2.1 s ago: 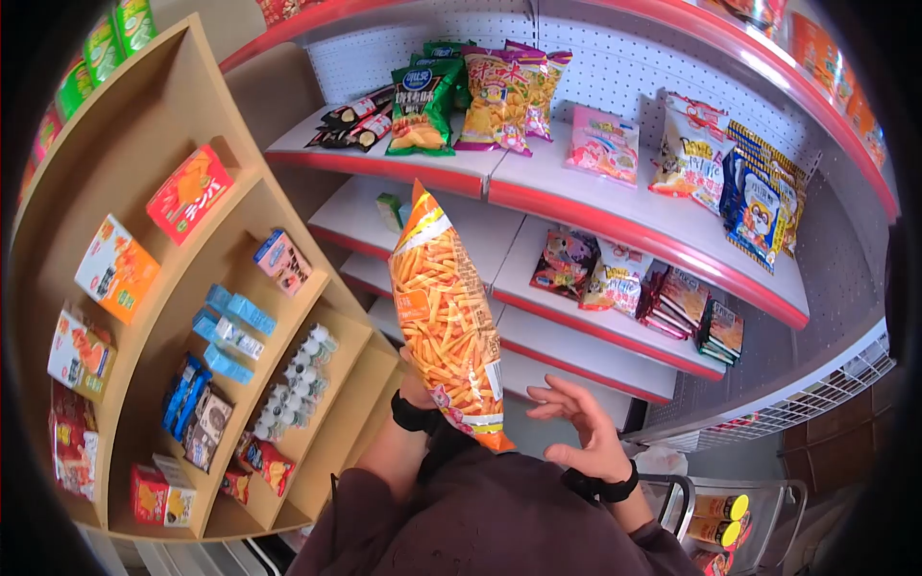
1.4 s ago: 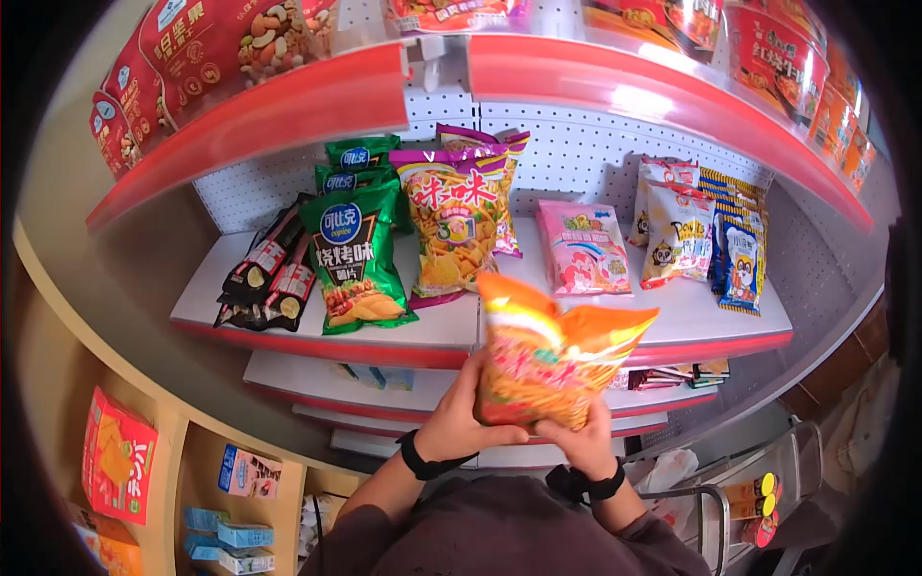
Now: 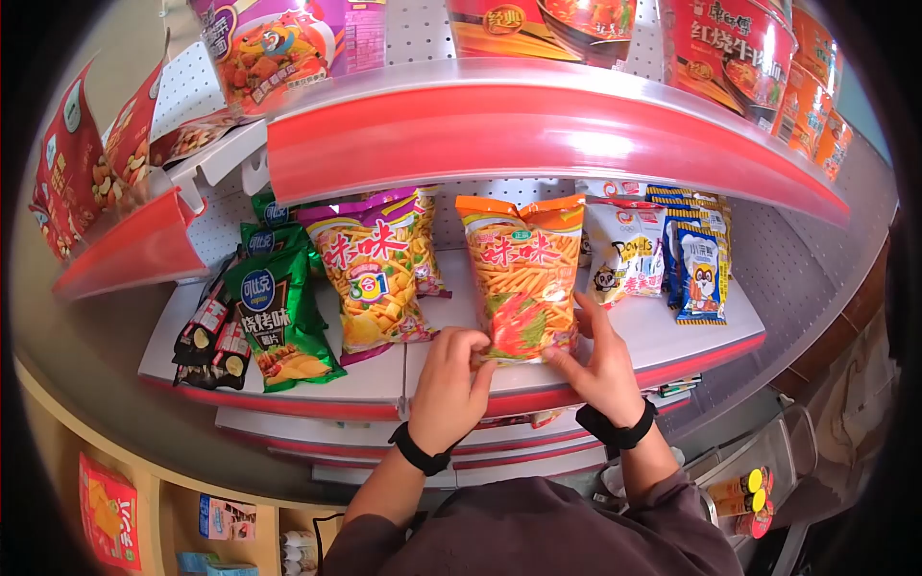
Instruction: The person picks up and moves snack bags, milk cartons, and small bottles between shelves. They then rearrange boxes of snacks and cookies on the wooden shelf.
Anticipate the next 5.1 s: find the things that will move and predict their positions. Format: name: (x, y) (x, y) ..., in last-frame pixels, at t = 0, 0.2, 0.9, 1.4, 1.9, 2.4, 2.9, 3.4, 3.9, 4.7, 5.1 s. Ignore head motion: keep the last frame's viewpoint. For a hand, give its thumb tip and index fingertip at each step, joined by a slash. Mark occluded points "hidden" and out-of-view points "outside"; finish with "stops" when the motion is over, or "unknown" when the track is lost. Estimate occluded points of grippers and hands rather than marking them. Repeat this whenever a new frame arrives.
left hand: (493, 367)/(484, 337) (496, 361)/(493, 332) (505, 372)/(498, 348) (498, 368)/(490, 349) (490, 394)/(484, 387) (437, 557)/(434, 552) outside outside outside outside outside
right hand: (551, 348)/(581, 295) (559, 335)/(582, 289) (538, 351)/(567, 299) (539, 355)/(570, 295) (560, 346)/(595, 284) (589, 424)/(596, 390) outside outside outside outside outside

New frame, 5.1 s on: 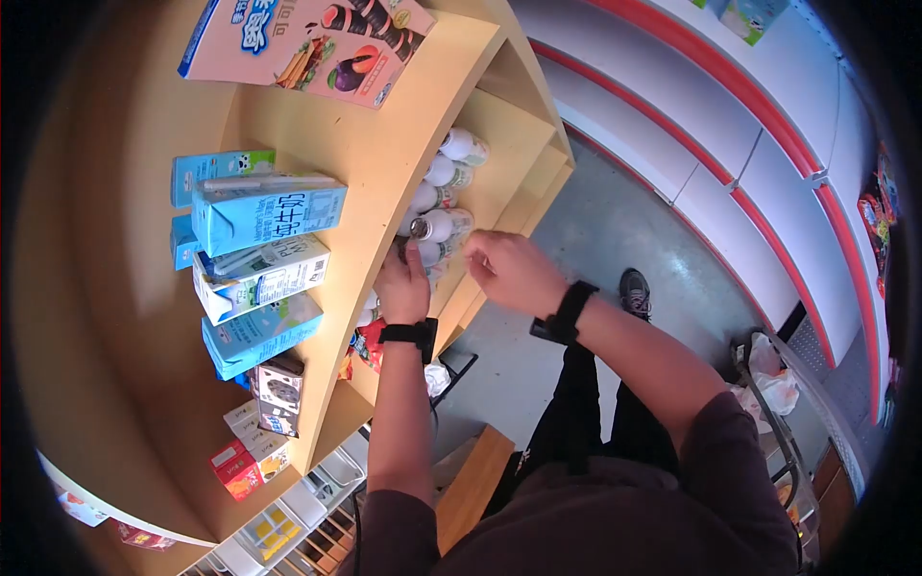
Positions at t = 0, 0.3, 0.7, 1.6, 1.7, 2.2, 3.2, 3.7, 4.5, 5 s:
left hand: (413, 244)/(384, 225) (416, 243)/(384, 225) (418, 243)/(384, 225) (417, 242)/(386, 226) (417, 242)/(384, 226) (417, 242)/(385, 231) (425, 246)/(389, 234) (465, 341)/(417, 304) (390, 393)/(314, 375) (392, 391)/(320, 371)
right hand: (475, 262)/(476, 258) (468, 158)/(460, 140) (463, 163)/(437, 141) (450, 150)/(432, 137) (446, 148)/(430, 136) (458, 152)/(443, 131) (678, 355)/(685, 347) (694, 335)/(694, 335) (728, 351)/(731, 347) (685, 323)/(688, 322)

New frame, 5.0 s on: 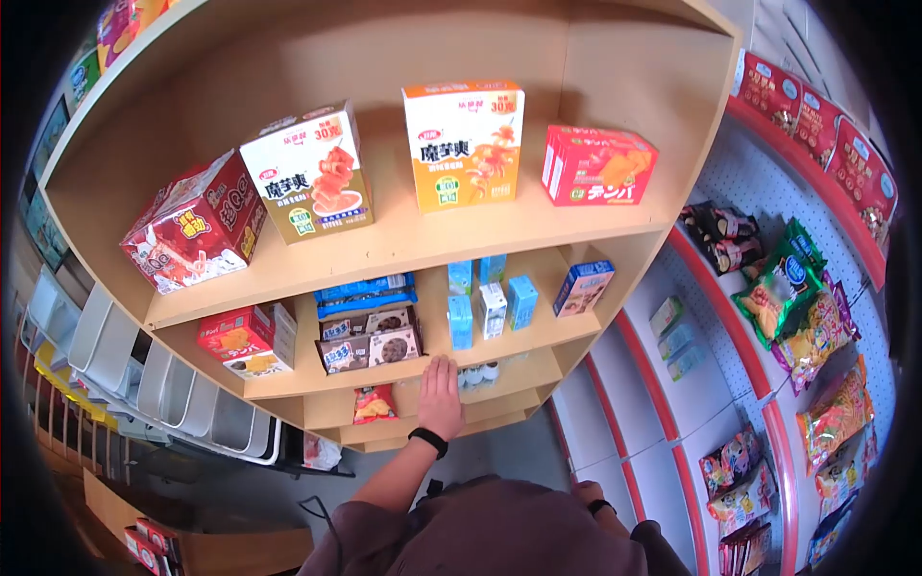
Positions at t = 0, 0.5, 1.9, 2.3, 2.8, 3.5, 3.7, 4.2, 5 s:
left hand: (459, 402)/(451, 363) (459, 403)/(451, 363) (457, 402)/(450, 363) (457, 403)/(450, 363) (455, 402)/(450, 363) (457, 398)/(450, 363) (457, 404)/(450, 364) (468, 412)/(467, 393) (350, 171)/(319, 106)
right hand: (572, 489)/(573, 491) (573, 510)/(576, 512) (564, 506)/(569, 508) (563, 507)/(569, 513) (525, 413)/(525, 404) (473, 389)/(469, 359) (473, 387)/(467, 355) (479, 391)/(468, 358) (477, 393)/(468, 358)

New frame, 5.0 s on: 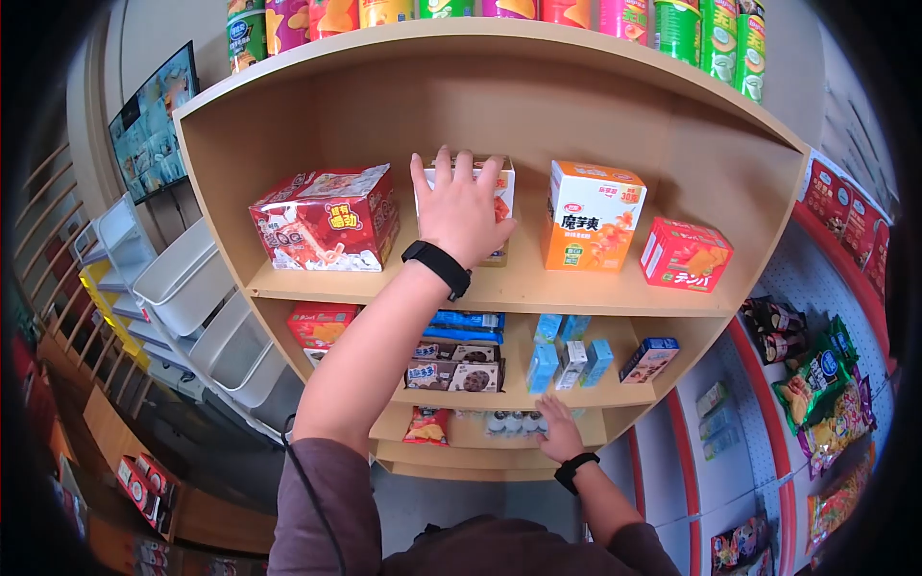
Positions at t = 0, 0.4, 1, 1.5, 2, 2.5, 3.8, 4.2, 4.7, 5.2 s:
red cracker box: (686, 255) (686, 255) (686, 255) (686, 255) (686, 255) (686, 255) (688, 259) (668, 250) stops
left hand: (505, 219)/(492, 157) (489, 216)/(466, 145) (379, 216)/(352, 172) (383, 212)/(354, 173) (404, 209)/(369, 152) (656, 207)/(625, 139) (692, 272)/(693, 220) (669, 260)/(676, 211) (595, 426)/(605, 407) (514, 434)/(518, 400)

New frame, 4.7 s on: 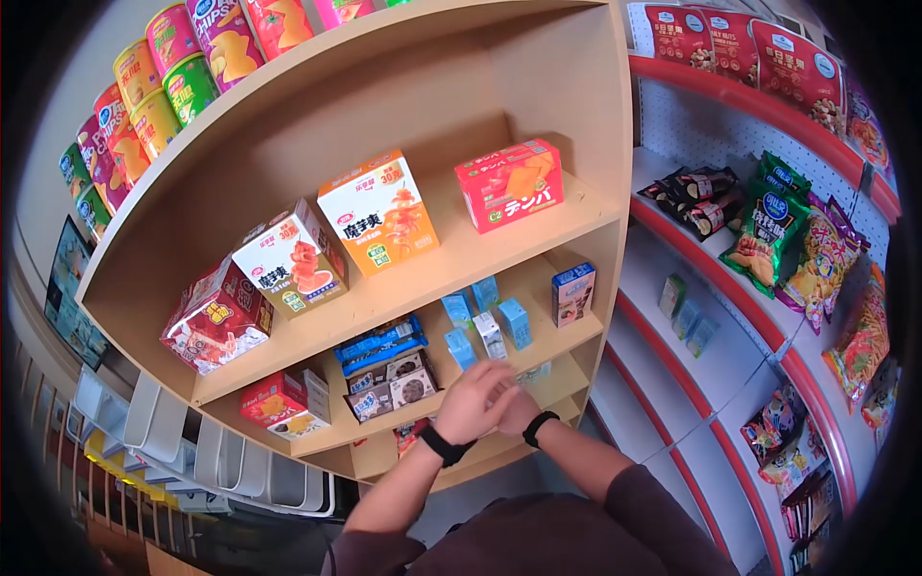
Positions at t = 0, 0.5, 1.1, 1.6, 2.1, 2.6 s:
left hand: (512, 395)/(514, 372) (469, 423)/(457, 391) stops
right hand: (497, 414)/(481, 386) (497, 417)/(481, 384) (504, 424)/(492, 406) (547, 320)/(544, 290) (576, 312)/(572, 273) (569, 296)/(555, 260)

